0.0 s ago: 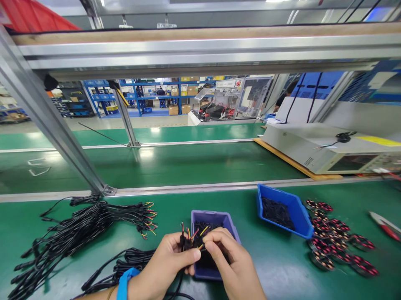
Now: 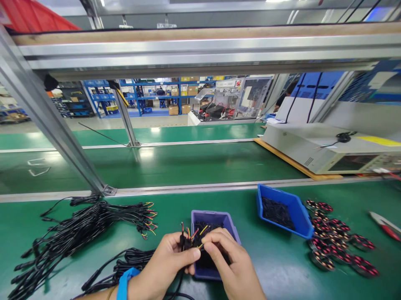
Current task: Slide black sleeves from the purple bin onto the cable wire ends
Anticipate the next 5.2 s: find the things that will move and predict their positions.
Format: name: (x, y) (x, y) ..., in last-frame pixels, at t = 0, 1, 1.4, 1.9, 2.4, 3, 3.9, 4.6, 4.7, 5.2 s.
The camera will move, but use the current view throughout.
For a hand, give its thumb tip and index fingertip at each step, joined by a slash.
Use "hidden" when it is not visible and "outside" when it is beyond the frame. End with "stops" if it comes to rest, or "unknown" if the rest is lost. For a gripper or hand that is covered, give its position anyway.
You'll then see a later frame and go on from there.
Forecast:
black cable bundle with red and yellow wire ends: (186, 243) (188, 247) (187, 243) (189, 242) (190, 239) (195, 238) stops
small black sleeve: (204, 244) (207, 249) (205, 245) (206, 254) hidden hidden hidden hidden hidden hidden
left hand: (206, 248)/(199, 251) (209, 254)/(201, 257) (207, 252)/(199, 253) (207, 251)/(201, 248) (206, 244)/(202, 232) (218, 236)/(207, 242) (214, 233)/(205, 240) (216, 242)/(206, 247) stops
right hand: (207, 238)/(201, 246) (207, 240)/(208, 244) (209, 241)/(204, 240) (209, 254)/(202, 254) (208, 253)/(208, 254) (210, 237)/(208, 250) (222, 234)/(216, 245) (227, 230)/(220, 240) (226, 230)/(220, 240) (224, 230)/(215, 233)

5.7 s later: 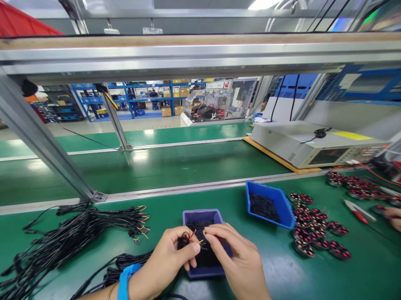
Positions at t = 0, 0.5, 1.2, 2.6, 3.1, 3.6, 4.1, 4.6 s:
right hand: (209, 230)/(203, 234) (210, 230)/(204, 233) (206, 236)/(197, 232) (203, 234)/(196, 242) (213, 230)/(203, 236) (209, 228)/(201, 231) (212, 229)/(204, 233) (212, 232)/(205, 238)

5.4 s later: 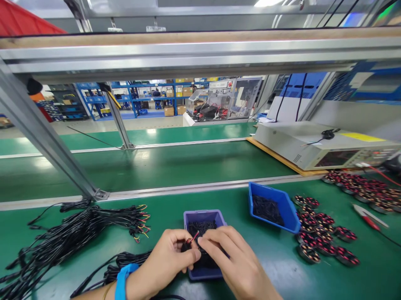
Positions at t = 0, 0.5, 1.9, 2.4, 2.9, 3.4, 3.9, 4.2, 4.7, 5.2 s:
black cable bundle with red and yellow wire ends: (187, 246) (187, 246) (188, 241) (183, 235) (185, 235) (183, 237) (182, 242) stops
small black sleeve: hidden hidden hidden hidden hidden (199, 237) (201, 242) stops
left hand: (206, 252)/(196, 255) (200, 254)/(196, 256) (203, 248)/(199, 239) (192, 221)/(199, 226) (199, 232)/(199, 233) (199, 235)/(196, 244) (197, 241)/(191, 247) (196, 244)/(191, 250) (200, 247)/(194, 255) (200, 247)/(193, 256)
right hand: (213, 249)/(197, 242) (213, 248)/(197, 242) (206, 243)/(201, 253) (202, 269)/(206, 274) (205, 236)/(204, 249) (207, 232)/(201, 242) (207, 235)/(203, 244) (206, 238)/(202, 248) (203, 235)/(201, 244) (203, 237)/(202, 252)

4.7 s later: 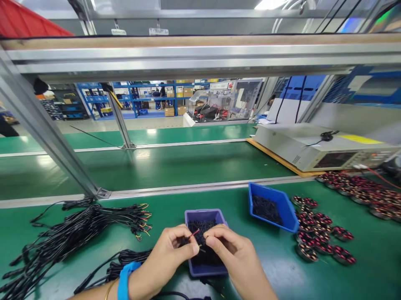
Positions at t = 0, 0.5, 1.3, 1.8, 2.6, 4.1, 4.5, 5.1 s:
left hand: (201, 244)/(195, 252) (202, 244)/(195, 253) (200, 243)/(191, 250) (201, 238)/(194, 247) stops
right hand: (204, 232)/(202, 242) (204, 235)/(203, 249) (206, 237)/(199, 241) (206, 242)/(193, 237) (204, 252)/(204, 263) (212, 230)/(206, 238) (214, 229)/(207, 236) (213, 230)/(207, 234)

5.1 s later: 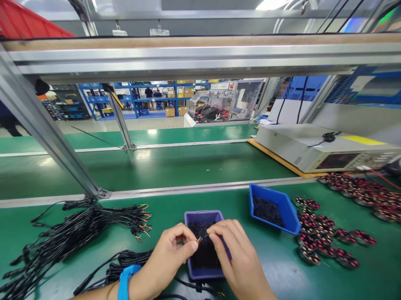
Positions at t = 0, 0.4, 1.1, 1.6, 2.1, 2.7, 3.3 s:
small black sleeve: (205, 236) (203, 238) (203, 241) (204, 243) (204, 240) (202, 246) (198, 248)
left hand: (201, 239)/(194, 246) (201, 240)/(194, 246) (201, 241)/(192, 248) (201, 240)/(193, 248) (203, 244)/(196, 252) (202, 246)/(195, 254) (197, 247)/(193, 234)
right hand: (213, 231)/(207, 236) (212, 234)/(205, 240) (212, 232)/(207, 241) (212, 233)/(207, 244) (213, 232)/(207, 242) (208, 233)/(203, 247) (202, 243)/(195, 246)

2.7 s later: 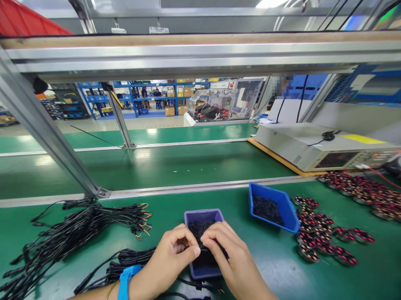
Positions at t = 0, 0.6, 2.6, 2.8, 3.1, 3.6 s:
black cable bundle with red and yellow wire ends: (184, 245) (186, 247) (162, 162) (158, 164) (102, 174) (102, 174)
left hand: (202, 245)/(195, 253) (197, 246)/(193, 233) (180, 163)/(177, 159) (185, 168)/(182, 163) (150, 188)/(154, 164) (87, 248)/(91, 213)
right hand: (208, 232)/(203, 245) (202, 242)/(195, 244) unknown

